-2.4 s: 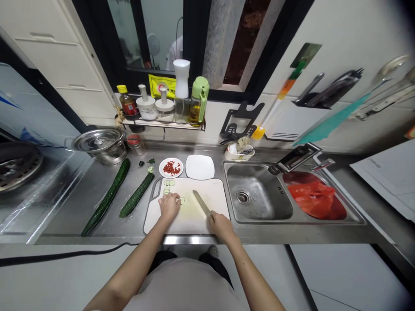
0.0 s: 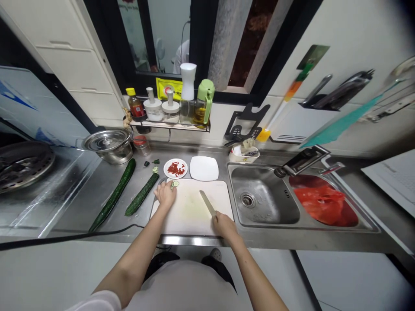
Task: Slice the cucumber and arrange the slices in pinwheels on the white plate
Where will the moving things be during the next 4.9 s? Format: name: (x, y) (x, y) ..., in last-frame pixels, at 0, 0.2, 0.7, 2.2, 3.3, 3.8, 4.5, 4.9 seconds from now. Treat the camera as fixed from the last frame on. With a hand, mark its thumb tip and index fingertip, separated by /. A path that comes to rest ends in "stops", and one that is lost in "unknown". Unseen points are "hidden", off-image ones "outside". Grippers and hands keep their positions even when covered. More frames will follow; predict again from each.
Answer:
kitchen knife with black handle: (211, 210) (212, 210) (212, 210) (200, 221) (198, 218) (199, 215) (201, 210) (205, 210)
thin cucumber slice: (176, 183) (176, 183) (184, 191) (186, 202) stops
left hand: (173, 187)/(173, 182) (175, 186)/(175, 182) (180, 191)/(180, 189) (182, 200)/(184, 200) stops
right hand: (217, 217)/(215, 217) (217, 217)/(214, 217) (217, 217)/(215, 217) (207, 229)/(205, 229) (204, 225)/(202, 225) (207, 224)/(203, 223) (212, 215)/(208, 215) (213, 215)/(212, 216)

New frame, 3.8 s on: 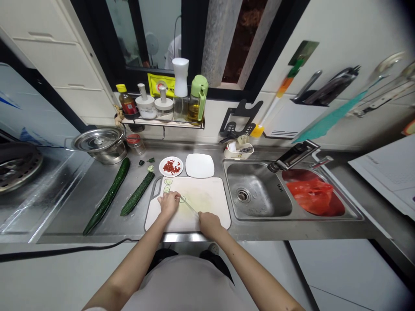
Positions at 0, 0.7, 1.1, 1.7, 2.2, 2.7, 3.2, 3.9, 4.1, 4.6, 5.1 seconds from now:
kitchen knife with black handle: (195, 212) (198, 206) (201, 206) (208, 206) (207, 205) (207, 204) (207, 204) (207, 205) (207, 205) (207, 205) (202, 214)
thin cucumber slice: (182, 200) (182, 199) (182, 200) (184, 199) (175, 210) (165, 204) hidden hidden hidden hidden hidden
left hand: (178, 197)/(180, 198) (178, 197)/(180, 197) (177, 198)/(180, 197) (181, 198)/(182, 198) (171, 209)/(172, 209) (161, 204)/(162, 203) (167, 187)/(166, 183) (167, 182)/(170, 180) (169, 182)/(169, 180) (183, 197)/(186, 195) (179, 199)/(181, 199)
right hand: (203, 220)/(200, 219) (208, 210)/(204, 211) (209, 211)/(208, 211) (213, 211)/(213, 213) (212, 210)/(212, 211) (212, 210)/(211, 211) (211, 210)/(211, 211) (212, 211)/(211, 211) (212, 211)/(211, 211) (212, 211)/(211, 211) (207, 220)/(207, 222)

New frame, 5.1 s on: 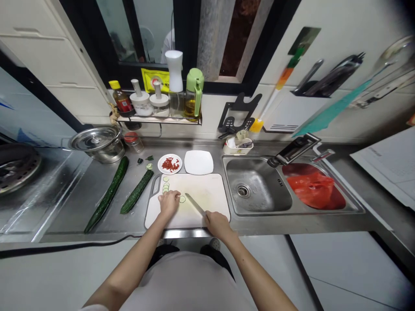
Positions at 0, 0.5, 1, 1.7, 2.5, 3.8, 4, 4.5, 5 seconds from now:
kitchen knife with black handle: (201, 211) (198, 214) (199, 213) (197, 212) (198, 208) (206, 208) (207, 206) stops
thin cucumber slice: (182, 199) (182, 200) (182, 200) (182, 199) (182, 200) (184, 199) (183, 199) (175, 206) (164, 205)
left hand: (178, 196)/(180, 195) (178, 196)/(180, 198) (178, 196)/(180, 198) (178, 196)/(181, 198) (178, 197)/(181, 197) (180, 197)/(181, 199) (180, 198)/(182, 200) (172, 206)/(173, 206) (159, 205)/(161, 205)

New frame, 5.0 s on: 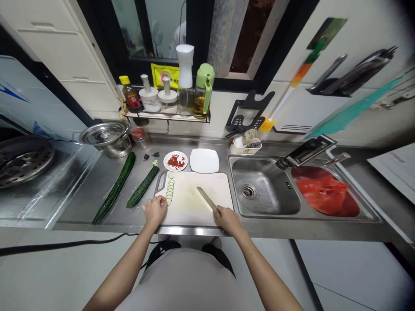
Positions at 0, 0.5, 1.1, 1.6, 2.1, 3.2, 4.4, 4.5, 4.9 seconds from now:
kitchen knife with black handle: (212, 204) (212, 203) (212, 203) (211, 203) (204, 211) (198, 210) (199, 208) (200, 207) (201, 202)
left hand: (164, 202)/(166, 201) (170, 178)/(167, 175) (169, 176)/(170, 175) (184, 194)/(187, 193) (182, 192)/(184, 193) stops
right hand: (217, 211)/(217, 213) (216, 210)/(217, 212) (217, 210)/(217, 213) (217, 210)/(217, 213) (209, 218)/(209, 220) (205, 216)/(203, 216) (208, 215)/(205, 215) (210, 213)/(206, 213) (212, 204)/(209, 206)

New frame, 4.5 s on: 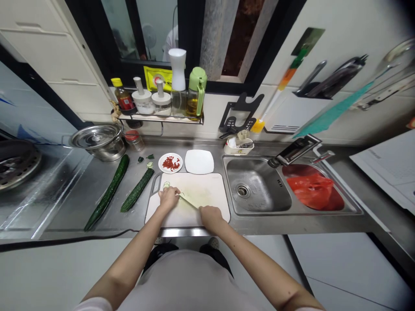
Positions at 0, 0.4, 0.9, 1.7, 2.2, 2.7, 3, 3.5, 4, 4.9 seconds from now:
kitchen knife with black handle: (196, 207) (197, 203) (199, 200) (219, 207) (219, 205) (221, 205) stops
square white plate: (199, 162) (199, 162) (199, 162) (199, 162) (199, 162) (199, 162) (199, 162) (199, 162) (201, 162) (193, 194)
thin cucumber slice: (181, 195) (181, 196) (181, 195) (183, 193) (168, 179) stops
left hand: (177, 196)/(179, 194) (177, 196)/(179, 193) (176, 196)/(179, 193) (179, 193)/(182, 192) (166, 178)/(167, 177) (163, 178)/(164, 177) (173, 176)/(174, 174) (188, 172)/(186, 172) (188, 171)/(189, 173) (179, 208)/(176, 214)
right hand: (205, 213)/(202, 213) (207, 204)/(205, 206) (208, 200)/(206, 202) (220, 204)/(220, 205) (222, 204)/(226, 200) (222, 204)/(226, 204) (222, 204)/(226, 204) (219, 173)/(220, 171) (214, 169)/(214, 171) (209, 203)/(213, 204)

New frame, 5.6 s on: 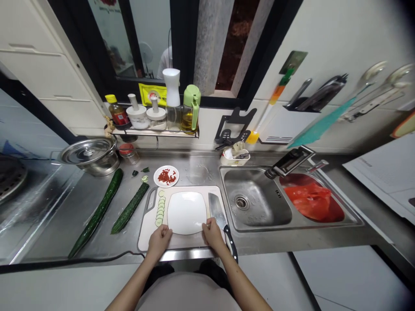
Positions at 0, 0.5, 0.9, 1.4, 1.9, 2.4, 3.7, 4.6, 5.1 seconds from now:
thin cucumber slice: (158, 222) (158, 222) (158, 222) (159, 222) (167, 218) (179, 214) (183, 204) (184, 202) (185, 199)
left hand: (171, 228)/(168, 234) (159, 227)/(158, 231) (157, 225)/(154, 225) (156, 223)/(154, 224) (166, 216)/(163, 215) (177, 212)/(175, 209) (183, 206)/(182, 199) (183, 200)/(183, 198) (183, 197)/(183, 194)
right hand: (205, 224)/(207, 223) (204, 222)/(205, 225) (204, 222)/(206, 225) (203, 222)/(205, 224) (200, 216)/(198, 216) (183, 210)/(182, 214) (188, 209)/(186, 212) (187, 205)/(187, 205) (187, 202)/(187, 202)

